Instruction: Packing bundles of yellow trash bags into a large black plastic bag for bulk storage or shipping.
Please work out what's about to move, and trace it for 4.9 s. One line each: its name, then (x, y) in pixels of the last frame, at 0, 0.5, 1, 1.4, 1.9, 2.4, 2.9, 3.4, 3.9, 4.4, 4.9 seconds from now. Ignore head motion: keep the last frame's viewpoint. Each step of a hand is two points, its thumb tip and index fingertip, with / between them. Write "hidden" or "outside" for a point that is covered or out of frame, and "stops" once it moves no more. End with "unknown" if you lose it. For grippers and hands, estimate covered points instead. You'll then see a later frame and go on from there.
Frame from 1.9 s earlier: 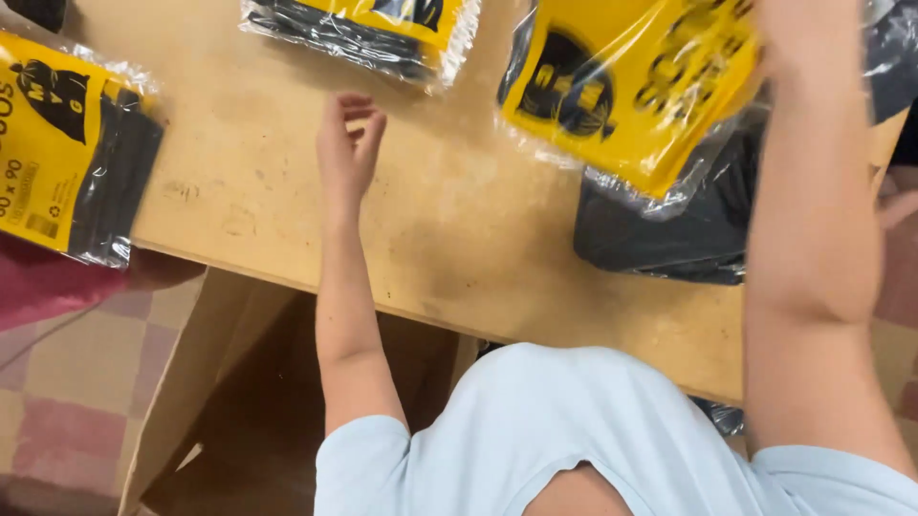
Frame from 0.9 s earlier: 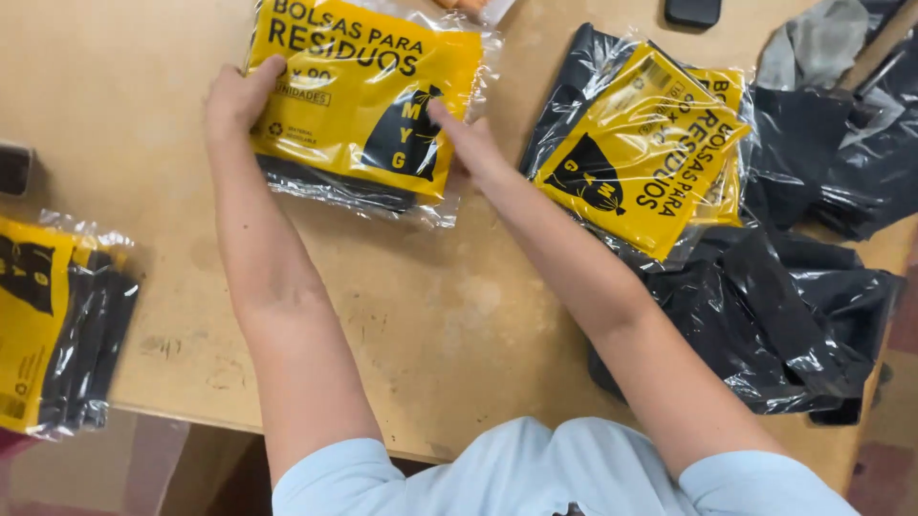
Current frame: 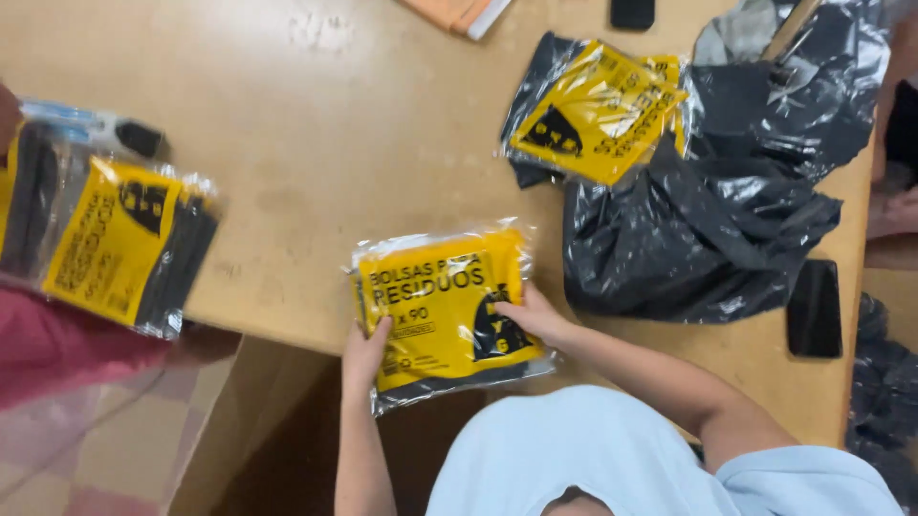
stack of yellow trash bag packets: (445, 315) (504, 328) (513, 319) (505, 324) (507, 334) (497, 324) stops
left hand: (404, 308)/(371, 317) (427, 344)/(410, 345) (449, 326)/(434, 325) (449, 328)/(432, 330) (480, 389)/(461, 383) (504, 365)/(515, 355) (429, 335)/(420, 334) (444, 327)/(425, 321) (449, 334)/(425, 323) (446, 342)/(421, 324) (446, 346)/(420, 329)
right hand: (470, 306)/(493, 289) (566, 349)/(588, 321) (598, 333)/(596, 324) (585, 344)/(591, 333) (622, 353)/(618, 337) (696, 323)/(689, 332) (600, 338)/(589, 331) (565, 348)/(576, 320) (561, 340)/(568, 311) (563, 348)/(564, 319) (552, 344)/(557, 318)

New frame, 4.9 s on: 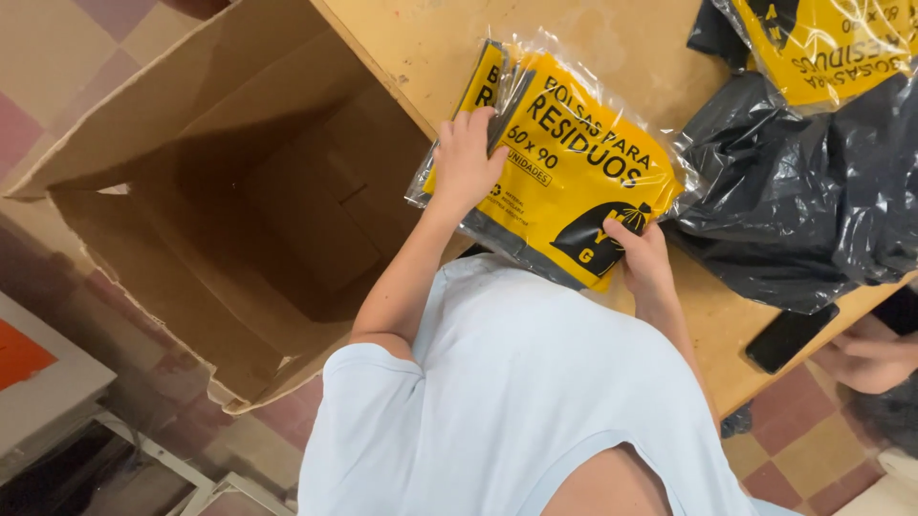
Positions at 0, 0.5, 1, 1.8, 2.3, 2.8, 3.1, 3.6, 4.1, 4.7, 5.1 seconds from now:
stack of yellow trash bag packets: (559, 165) (554, 163) (553, 166) (558, 175) (556, 174) (572, 181) (573, 179) (582, 190) (572, 182) (572, 191) (581, 204)
large black plastic bag: (796, 201) (796, 201) (796, 201) (796, 201) (796, 201) (796, 201) (796, 201) (796, 201) (796, 201) (800, 233) (820, 242)
left hand: (503, 150)/(489, 114) (496, 145)/(480, 110) (513, 155)/(481, 115) (502, 151)/(469, 116) (507, 159)/(482, 108) (530, 166)/(523, 114) (540, 154)/(510, 111) (536, 161)/(502, 119) (552, 148)/(502, 103) (556, 168)/(508, 122) (550, 156)/(497, 117)
right hand: (602, 217)/(618, 199) (600, 214)/(623, 195) (595, 207)/(619, 195) (590, 215)/(611, 206) (588, 217)/(609, 204) (603, 226)/(617, 219) (612, 223)/(616, 221) (608, 229)/(620, 222) (601, 204)/(616, 219) (768, 237)/(826, 235) (591, 202)/(645, 158)

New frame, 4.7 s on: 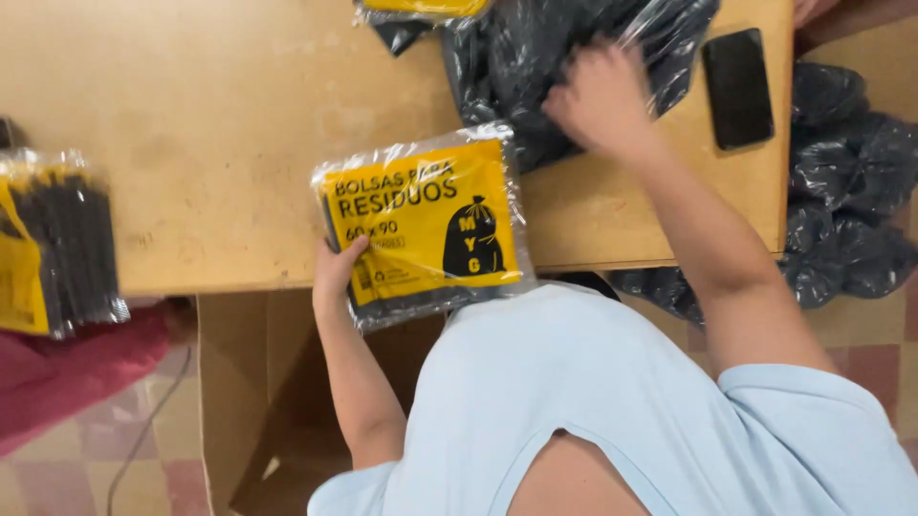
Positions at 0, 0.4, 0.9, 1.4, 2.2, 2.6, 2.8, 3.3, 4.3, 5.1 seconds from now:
stack of yellow trash bag packets: (423, 222) (429, 228) (428, 234) (482, 278) (611, 150) (604, 158) (608, 114) (595, 82) (564, 46) (599, 46)
large black plastic bag: (574, 72) (590, 62) (590, 62) (590, 62) (558, 14) (553, 3) outside (496, 24) (518, 76) (514, 85)
left hand: (382, 234)/(341, 235) (372, 231)/(331, 241) (392, 289)/(405, 274) (431, 296)/(423, 290) outside/(596, 30) (542, 1)/outside (480, 84)/(489, 64) (500, 182)/(473, 129) (654, 105)/(661, 97) (688, 99)/(678, 112)
right hand: (568, 94)/(594, 48) (424, 225)/(407, 173) (385, 228)/(399, 186) (494, 273)/(477, 213) (644, 161)/(632, 156) (637, 179)/(629, 159) (647, 135)/(640, 131) (606, 103)/(618, 106) (612, 154)/(643, 103) outside

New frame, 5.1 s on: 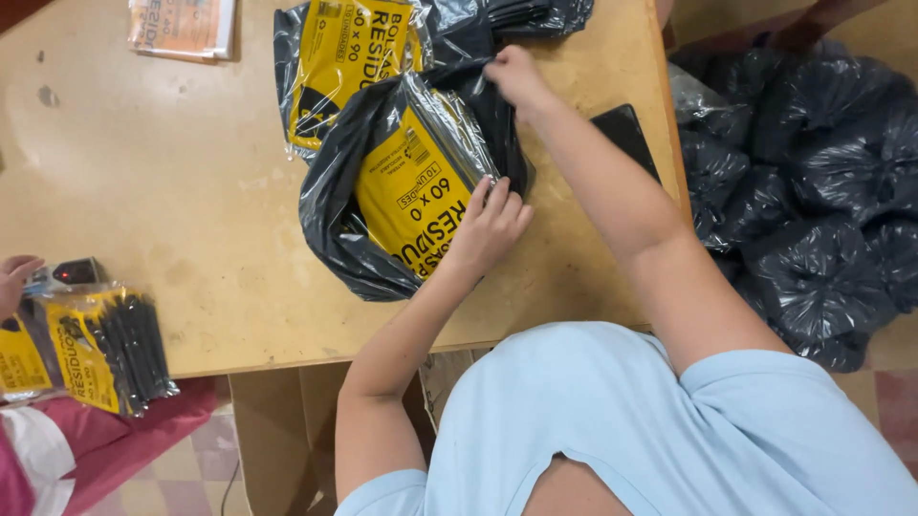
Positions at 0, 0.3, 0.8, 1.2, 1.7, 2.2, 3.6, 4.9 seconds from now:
stack of yellow trash bag packets: (423, 179) (420, 179) (414, 180) (408, 170) (395, 197) (387, 216) (471, 275) (483, 285)
large black plastic bag: (402, 193) (401, 196) (400, 197) (403, 194) (403, 204) (391, 245) (463, 325) (461, 296)
left hand: (518, 206)/(515, 216) (515, 199)/(511, 216) (520, 201)/(514, 212) (500, 184)/(465, 152) (361, 157)/(317, 125) (281, 162)/(288, 181) (362, 253)/(357, 247) (324, 243)/(335, 224)
right hand: (483, 72)/(484, 70) (482, 116)/(490, 102) (473, 90)/(485, 81) (523, 185)/(524, 159) (451, 308)/(395, 264) (446, 264)/(453, 272) (555, 323)/(445, 295) (452, 277)/(397, 245)

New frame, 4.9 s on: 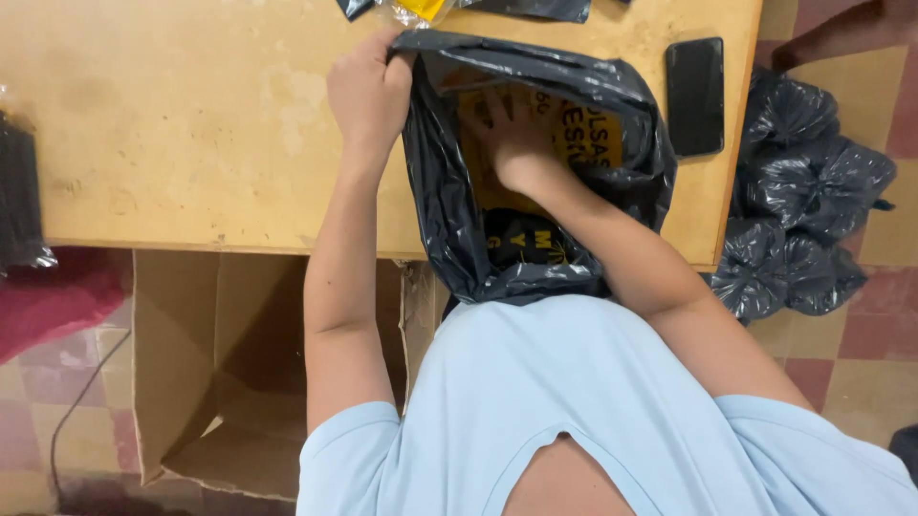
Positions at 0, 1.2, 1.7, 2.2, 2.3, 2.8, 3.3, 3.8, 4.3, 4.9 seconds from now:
stack of yellow trash bag packets: (545, 172) hidden (550, 155) (577, 150) (539, 136) (573, 153) (557, 142) (547, 142) (543, 89) hidden
large black plastic bag: (534, 172) (564, 201) (561, 211) (566, 222) (553, 209) (602, 160) (587, 179) (563, 192) (535, 178) (539, 178)
left hand: (398, 52)/(412, 35) (433, 211)/(414, 237) (340, 252)/(348, 252) (538, 173)/(558, 165) (535, 173)/(577, 124) (557, 175)/(558, 95) (540, 174)/(559, 102) (399, 227)/(376, 232) (269, 172)/(259, 203) (523, 197)/(520, 37)
right hand: (509, 156)/(456, 101) (743, 120)/(772, 122) unknown

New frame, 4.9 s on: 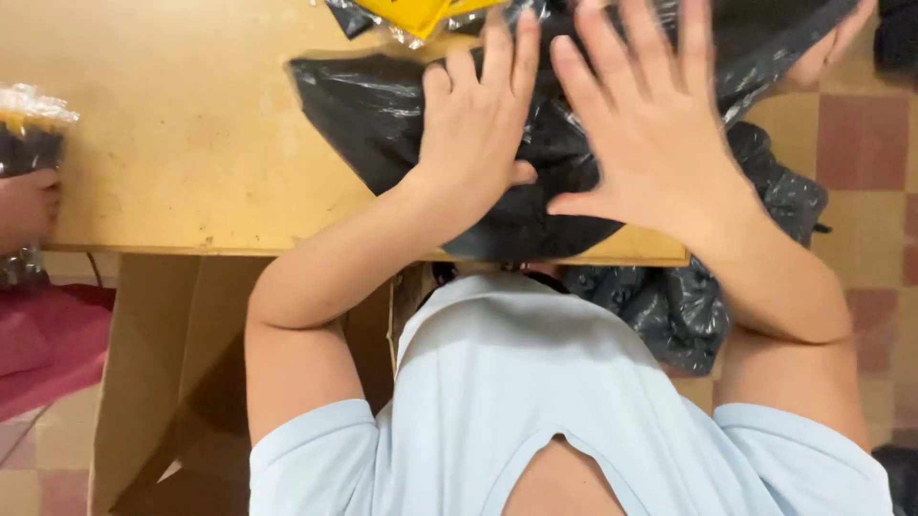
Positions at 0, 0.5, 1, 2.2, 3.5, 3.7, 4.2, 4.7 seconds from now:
large black plastic bag: (538, 136) (529, 147) (515, 144) (515, 143) stops
left hand: (519, 170)/(520, 12) (480, 171)/(487, 145) (465, 145)/(462, 137) (505, 138)/(489, 145) (500, 137)/(507, 139) (509, 145)/(506, 143) (515, 135)/(509, 140) (515, 134)/(509, 133)
right hand: (556, 199)/(574, 33) (557, 162)/(545, 134) (528, 149)/(526, 133) (512, 145)/(522, 122) outside/(682, 19) (596, 106)/(619, 127) (525, 145)/(524, 136) (521, 135)/(525, 138)

